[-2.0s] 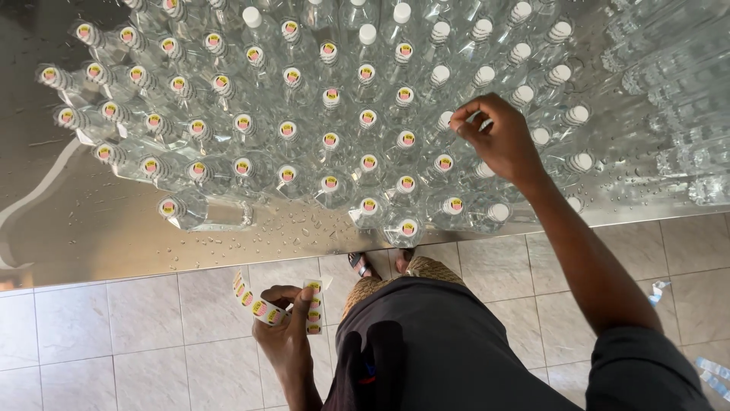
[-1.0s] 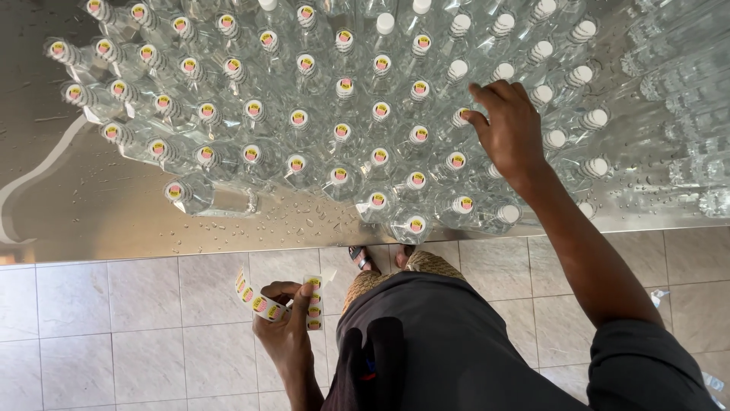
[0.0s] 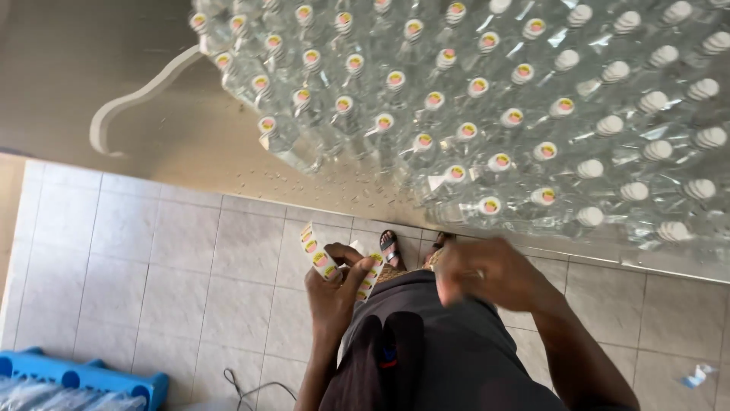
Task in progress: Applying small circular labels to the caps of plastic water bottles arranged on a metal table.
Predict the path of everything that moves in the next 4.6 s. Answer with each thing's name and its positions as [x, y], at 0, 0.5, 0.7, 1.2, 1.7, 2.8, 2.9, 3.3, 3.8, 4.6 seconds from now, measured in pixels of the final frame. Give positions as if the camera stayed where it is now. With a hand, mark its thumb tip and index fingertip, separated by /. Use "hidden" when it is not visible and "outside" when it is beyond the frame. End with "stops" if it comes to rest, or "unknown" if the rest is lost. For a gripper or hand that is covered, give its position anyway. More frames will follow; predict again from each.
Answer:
strip of round labels: [325, 266] [322, 272] [324, 268] [339, 260] [392, 273] [551, 308] [558, 311] [572, 308] [610, 327] [591, 318]
round yellow and pink label: hidden hidden hidden hidden hidden hidden hidden hidden [707, 349] [687, 322]
round yellow and pink label: hidden hidden hidden [405, 267] [466, 276] [640, 312] [649, 314] [679, 280] [723, 309] [696, 298]
left hand: [371, 257]/[361, 267] [370, 267]/[362, 279] [375, 267]/[364, 275] [396, 265]/[382, 270] [446, 275]/[447, 269] [607, 313]/[599, 299] [615, 318]/[602, 300] [622, 317]/[612, 304] [675, 340]/[657, 323] [634, 324]/[626, 311]
right hand: [441, 281]/[448, 300] outside [377, 405]/[384, 401] [401, 277]/[397, 254] [463, 286]/[462, 265] [637, 322]/[671, 279] [645, 323]/[675, 286] [662, 320]/[680, 279] [715, 358]/outside [669, 331]/[711, 306]

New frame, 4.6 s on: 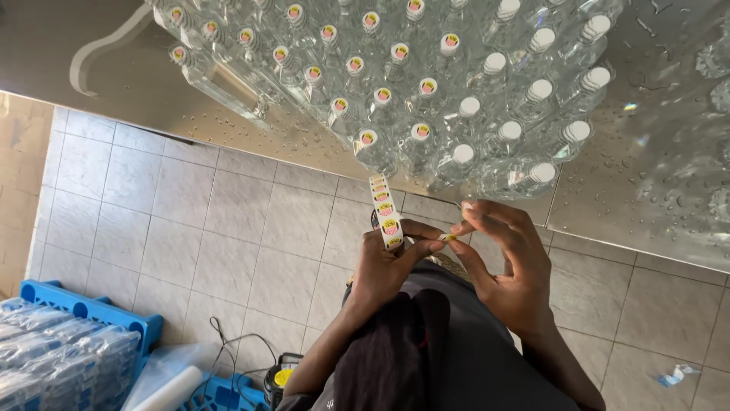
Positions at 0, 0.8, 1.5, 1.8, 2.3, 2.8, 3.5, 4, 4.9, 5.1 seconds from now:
strip of round labels: [390, 227] [341, 199] [329, 178] [316, 189] [304, 197] [309, 197] [307, 194] [314, 199] [301, 205] [300, 207]
round yellow and pink label: hidden hidden [376, 199] [467, 163] [460, 153] stops
round yellow and pink label: [448, 237] [401, 206] [381, 186] [478, 150] [467, 137] [498, 151] [542, 171] stops
round yellow and pink label: [457, 228] [373, 174] [408, 130] [420, 115] [437, 94] hidden hidden hidden [561, 117] [559, 117]
round yellow and pink label: [468, 205] [387, 155] [397, 128] [483, 95] [461, 84] [472, 85] [548, 135] [549, 128] [599, 90] [595, 91]
left hand: [441, 240]/[439, 230] [398, 226]/[394, 204] [376, 204]/[364, 206] [363, 208]/[350, 213] [351, 212]/[340, 214] [356, 211]/[346, 214] [355, 208]/[346, 211] [361, 212]/[351, 216] [349, 216]/[340, 218] [346, 217]/[338, 218]
right hand: [451, 241]/[469, 209] [399, 228]/[402, 193] [380, 203]/[382, 179] [468, 155]/[492, 133] [457, 144]/[463, 121] [467, 154]/[446, 118] [543, 171]/[565, 148] [546, 167]/[557, 143] [580, 127]/[607, 99] [577, 126]/[603, 100]

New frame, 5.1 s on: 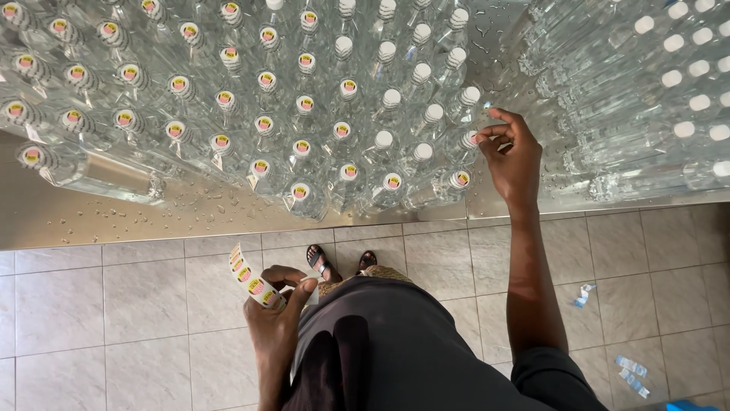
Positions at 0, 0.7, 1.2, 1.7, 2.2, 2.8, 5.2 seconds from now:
strip of round labels: [258, 288] [254, 291] [256, 286] [251, 286] [248, 279] [158, 339] hidden
piece of white backing paper: hidden hidden hidden hidden hidden [263, 283] outside
round yellow and pink label: [492, 112] [491, 98] [426, 152] [421, 152] [417, 154] [411, 157] [411, 157]
left hand: [311, 280]/[302, 284] [311, 280]/[303, 288] [314, 278]/[305, 284] [304, 277]/[294, 281] [306, 274]/[297, 280] [181, 325]/[178, 323] unknown
right hand: [478, 137]/[490, 113] [483, 134]/[490, 100] [426, 153]/[427, 153] [425, 153]/[422, 148] [426, 150]/[421, 137] [273, 324]/[270, 315] unknown

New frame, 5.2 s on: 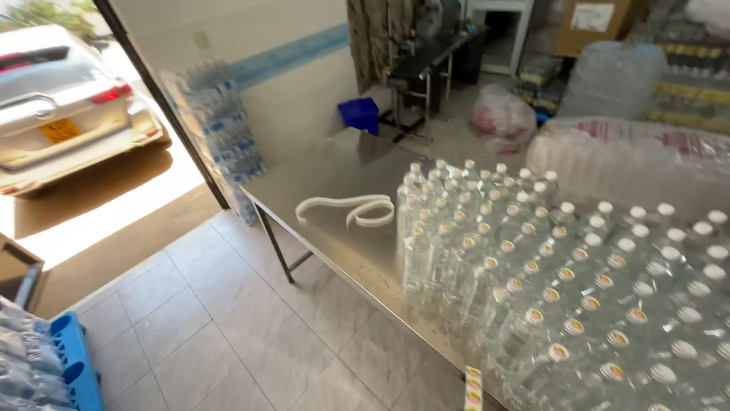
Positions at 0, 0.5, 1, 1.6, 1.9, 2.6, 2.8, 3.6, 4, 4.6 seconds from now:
strip of round labels: hidden hidden [455, 356] [456, 377] [463, 388] outside outside [590, 392] [573, 388] [561, 389]

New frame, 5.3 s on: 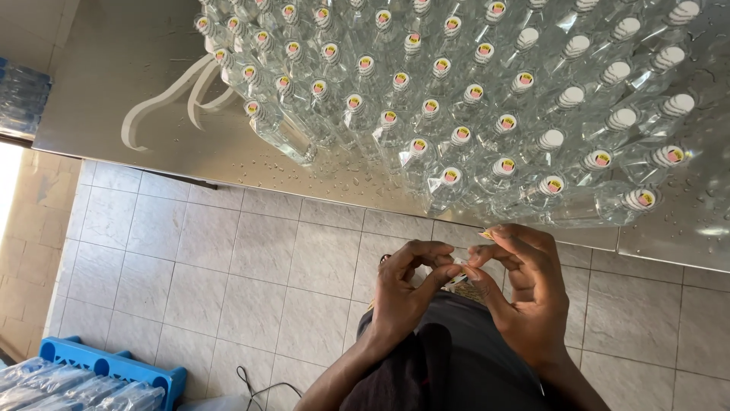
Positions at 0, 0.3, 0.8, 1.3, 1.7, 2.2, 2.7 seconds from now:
strip of round labels: [456, 275] [452, 281] [448, 275] [412, 286] [348, 288] [371, 256] [441, 240]
round yellow and pink label: hidden hidden hidden [429, 272] [518, 189] [588, 85] [578, 76]
round yellow and pink label: hidden hidden [455, 273] [474, 221] [492, 171] [594, 63] [573, 55]
round yellow and pink label: [487, 234] [493, 227] [494, 221] [472, 228] [468, 188] [609, 41] [592, 34]
left hand: [457, 268]/[450, 252] [453, 268]/[447, 258] [448, 277]/[447, 255] [422, 276]/[409, 277] [349, 265]/[346, 277] [369, 240]/[369, 249] [450, 220]/[444, 238]
right hand: [476, 271]/[496, 237] [470, 283]/[493, 246] [460, 279]/[467, 255] [433, 281]/[444, 269] [505, 246]/[529, 193] [586, 86]/[611, 45] [580, 78]/[573, 56]

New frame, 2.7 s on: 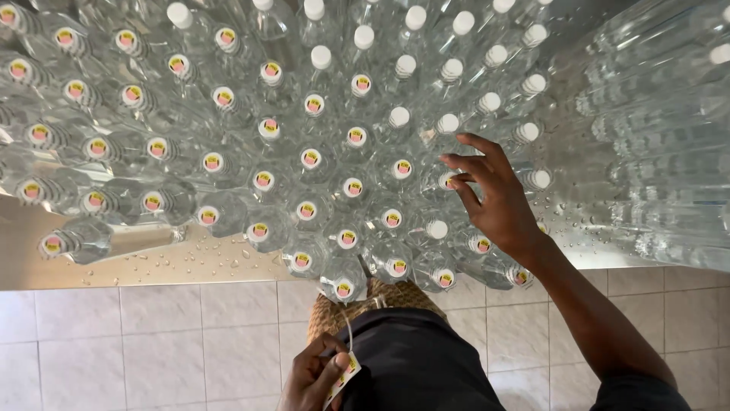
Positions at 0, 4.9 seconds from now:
round yellow and pink label: [445, 158] [438, 234]
round yellow and pink label: [460, 137] [495, 204]
right hand: [454, 180]/[444, 162] [553, 189]/[551, 181]

